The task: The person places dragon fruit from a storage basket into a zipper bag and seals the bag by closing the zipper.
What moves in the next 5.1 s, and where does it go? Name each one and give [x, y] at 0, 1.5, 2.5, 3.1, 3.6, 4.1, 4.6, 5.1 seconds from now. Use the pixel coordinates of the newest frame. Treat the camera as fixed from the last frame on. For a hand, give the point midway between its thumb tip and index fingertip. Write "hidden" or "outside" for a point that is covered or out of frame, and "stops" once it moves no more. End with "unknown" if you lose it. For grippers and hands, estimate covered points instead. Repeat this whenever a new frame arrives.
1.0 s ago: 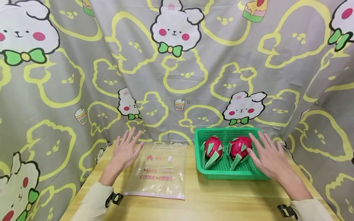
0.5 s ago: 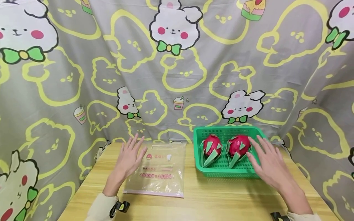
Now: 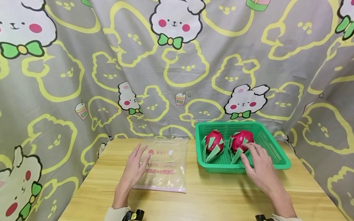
clear plastic zipper bag: [161, 165] [161, 164] [164, 163] [164, 159] [155, 159] [144, 159] [143, 149] [142, 151]
left hand: [148, 152] [152, 188] [158, 181] [158, 166] [145, 163] [136, 160] [126, 152] [127, 154]
right hand: [243, 151] [226, 165] [227, 167] [227, 166] [227, 166] [227, 166] [227, 168] [225, 165]

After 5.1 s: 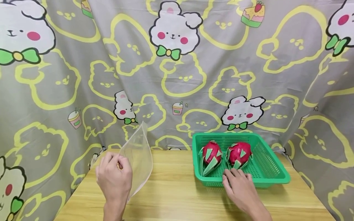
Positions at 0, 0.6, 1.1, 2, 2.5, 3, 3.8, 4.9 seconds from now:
clear plastic zipper bag: [136, 161] [148, 173] [157, 177] [153, 175] [145, 174] [156, 156] [157, 165] [152, 155]
left hand: [120, 165] [135, 168] [142, 170] [126, 171] [131, 167] [123, 170] [133, 167] [124, 166]
right hand: [223, 178] [180, 168] [174, 170] [184, 166] [169, 180] [193, 165] [181, 163] [180, 150]

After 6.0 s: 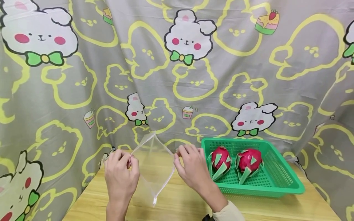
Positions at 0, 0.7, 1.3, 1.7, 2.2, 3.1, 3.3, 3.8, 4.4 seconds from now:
clear plastic zipper bag: [153, 167] [150, 172] [153, 171] [155, 174] [154, 175] [155, 177] stops
red dragon fruit: [220, 160] [220, 160] [220, 160] [220, 160] [220, 160] [220, 160] [221, 159] [220, 155] [228, 148]
left hand: [129, 165] [133, 164] [138, 162] [142, 161] [142, 162] [143, 163] [143, 163] [146, 164] [146, 164]
right hand: [177, 158] [211, 144] [221, 138] [220, 142] [220, 149] [222, 153] [222, 152] [219, 147] [231, 145]

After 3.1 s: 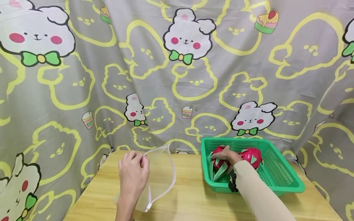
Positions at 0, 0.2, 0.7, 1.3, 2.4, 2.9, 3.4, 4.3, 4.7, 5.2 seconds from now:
clear plastic zipper bag: [155, 178] [156, 178] [157, 179] [157, 179] [156, 178] [156, 178] [157, 179] [156, 182] [156, 182] [154, 188]
red dragon fruit: [221, 160] [222, 159] [222, 155] [231, 148] [246, 148] [238, 152] [232, 153] [206, 167] [200, 174] [190, 178]
left hand: [143, 163] [143, 164] [146, 165] [146, 165] [147, 164] [146, 164] [148, 164] [153, 164] [157, 165] [164, 171]
right hand: [222, 152] [222, 152] [219, 146] [231, 145] [247, 153] [237, 158] [230, 160] [208, 169] [202, 175] [193, 181]

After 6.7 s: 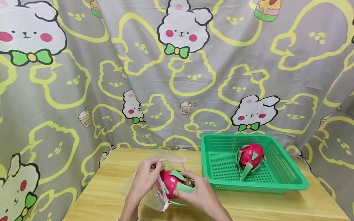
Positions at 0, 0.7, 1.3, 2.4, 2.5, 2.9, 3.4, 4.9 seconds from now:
clear plastic zipper bag: [156, 182] [159, 182] [162, 183] [166, 182] [166, 182] [165, 181] [169, 178] [171, 180]
red dragon fruit: [172, 185] [168, 188] [168, 188] [165, 185] [165, 185] [166, 184] [174, 181] [176, 189]
left hand: [160, 169] [160, 169] [159, 167] [151, 165] [151, 165] [147, 164] stops
right hand: [176, 184] [170, 191] [173, 189] [186, 179] [185, 177] [186, 169] [189, 158] [181, 148]

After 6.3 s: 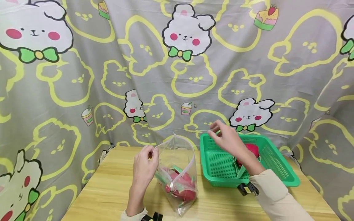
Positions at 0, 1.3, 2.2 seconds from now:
right hand: [210, 131] [246, 139] unknown

